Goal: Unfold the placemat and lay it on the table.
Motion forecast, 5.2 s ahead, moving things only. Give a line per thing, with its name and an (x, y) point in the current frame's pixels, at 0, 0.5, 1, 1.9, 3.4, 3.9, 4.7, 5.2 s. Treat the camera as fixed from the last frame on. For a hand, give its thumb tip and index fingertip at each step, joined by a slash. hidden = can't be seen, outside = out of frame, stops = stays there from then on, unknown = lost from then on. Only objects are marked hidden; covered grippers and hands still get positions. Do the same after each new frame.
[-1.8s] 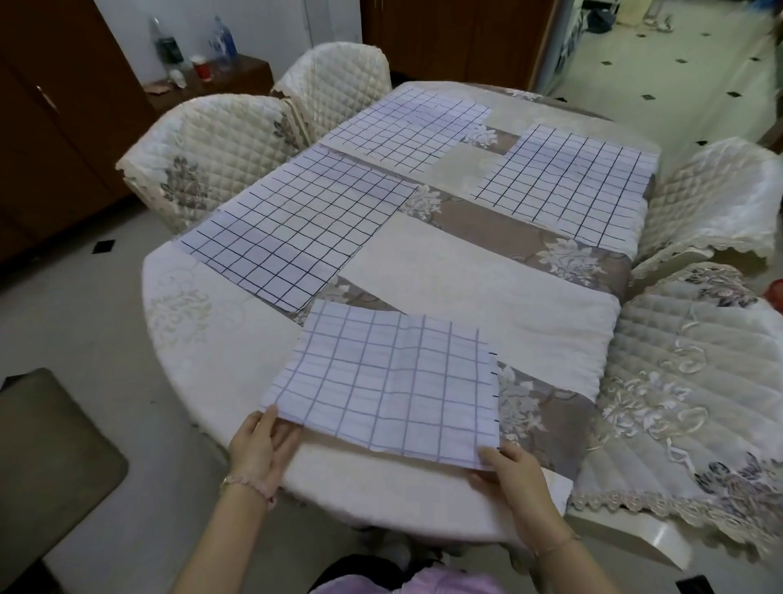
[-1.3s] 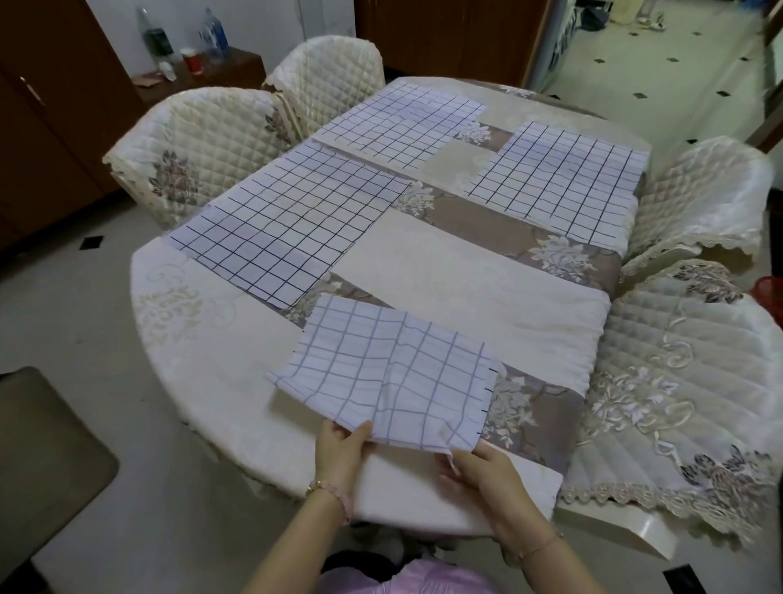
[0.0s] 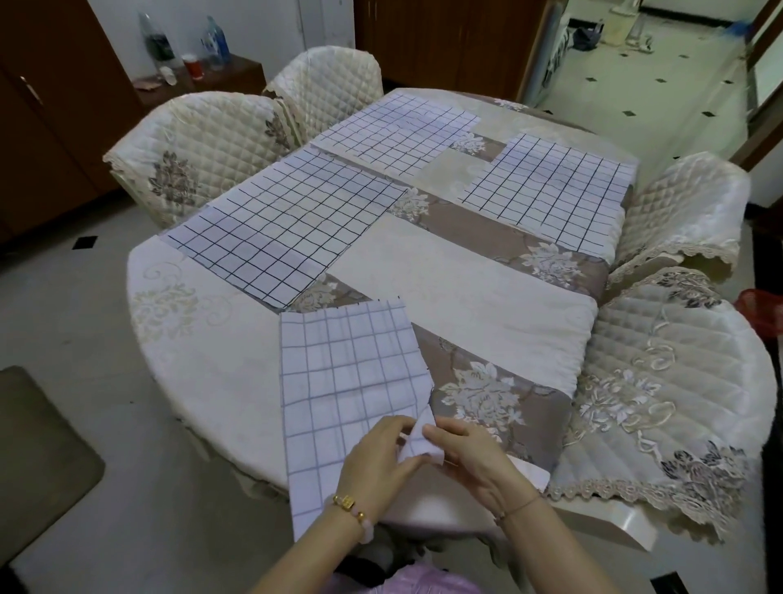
white grid-patterned placemat: (349, 398) (371, 415) (353, 378) (443, 360) (619, 275) (495, 218) (486, 302) (481, 309)
left hand: (442, 448)/(427, 428) (283, 389)/(284, 396) (206, 441)/(203, 436) (293, 303)/(286, 300) (493, 217)/(469, 225) (405, 252)/(407, 251) (469, 402)/(445, 417) (479, 437)/(464, 443)
right hand: (422, 429)/(412, 422) (466, 405)/(461, 410) (496, 422)/(491, 429) (677, 370)/(663, 367) (747, 148)/(742, 156) (570, 98)/(567, 104) (560, 248)/(560, 256) (556, 259)/(554, 260)

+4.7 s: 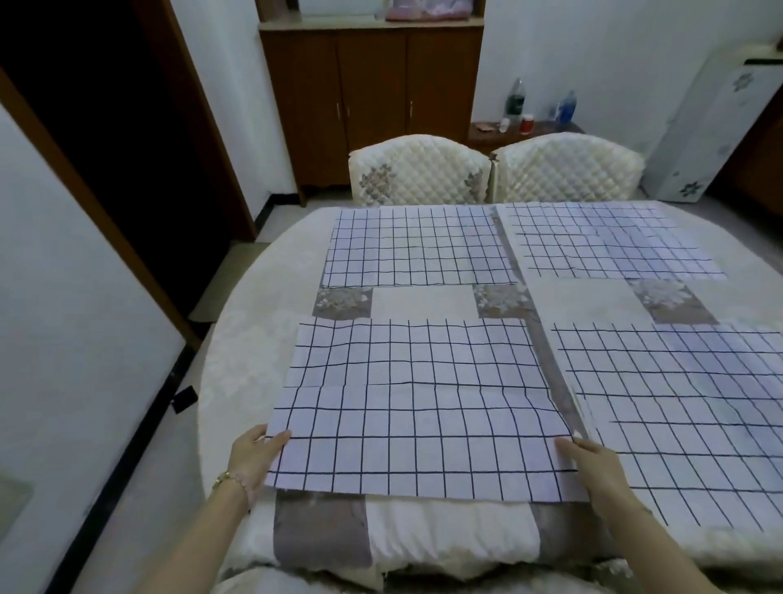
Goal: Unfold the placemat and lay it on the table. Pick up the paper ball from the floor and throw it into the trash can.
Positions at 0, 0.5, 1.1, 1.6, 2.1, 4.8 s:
left hand: (293, 432)/(283, 427) (279, 467)/(271, 457) (382, 458)/(384, 445) (389, 457)/(385, 444) (404, 449)/(403, 443) unknown
right hand: (558, 445)/(552, 452) (561, 460)/(560, 458) (484, 434)/(476, 417) (495, 372)/(493, 355) (476, 408)/(470, 394) unknown

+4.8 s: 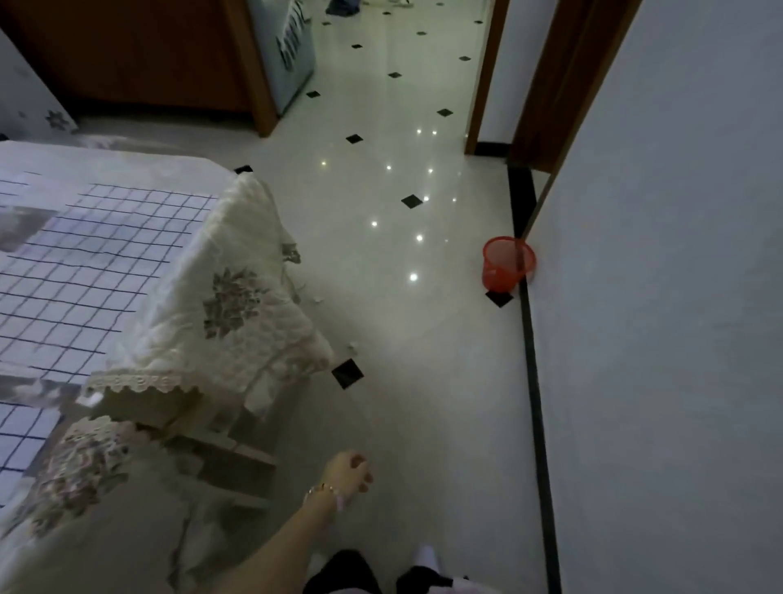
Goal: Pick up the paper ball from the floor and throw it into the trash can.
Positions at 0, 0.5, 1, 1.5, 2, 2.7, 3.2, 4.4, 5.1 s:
crumpled white paper ball: (352, 348) (352, 348) (352, 348) (352, 348) (352, 348) (356, 350) (347, 326) (378, 289) (474, 206)
crumpled white paper ball: hidden (312, 327) (312, 327) (312, 327) (312, 327) (312, 327) (312, 327) (335, 308) (398, 210)

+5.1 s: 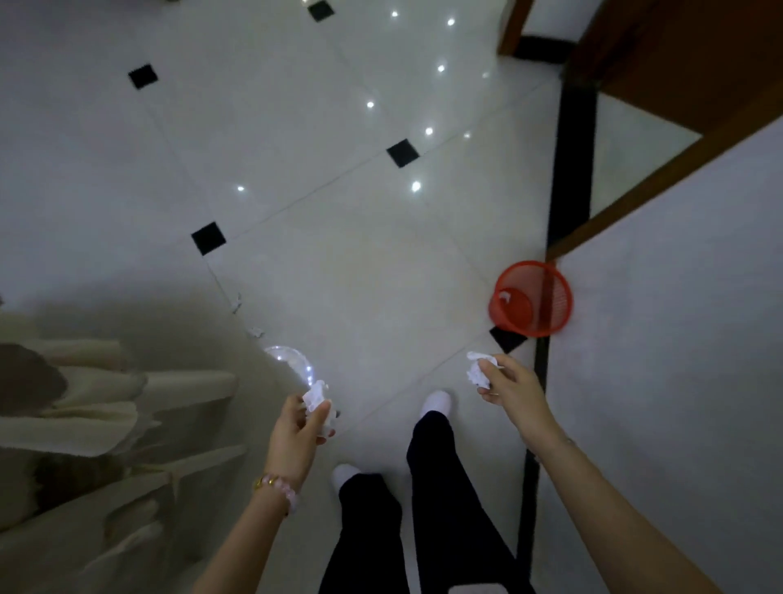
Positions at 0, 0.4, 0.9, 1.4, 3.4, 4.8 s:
crumpled white paper ball: (481, 370) (667, 335) (673, 263) (589, 286) hidden hidden
crumpled white paper ball: (318, 400) (465, 305) (563, 218) (549, 239) hidden hidden
crumpled white paper ball: (236, 304) (236, 304) (236, 304) (236, 304) (236, 304) (233, 285)
left hand: (327, 403)/(326, 400) (470, 307)/(470, 312) (566, 219)/(562, 219) (554, 240)/(547, 245) unknown
right hand: (482, 362)/(469, 362) (645, 335)/(626, 329) (662, 275)/(653, 268) (588, 287)/(578, 288) unknown

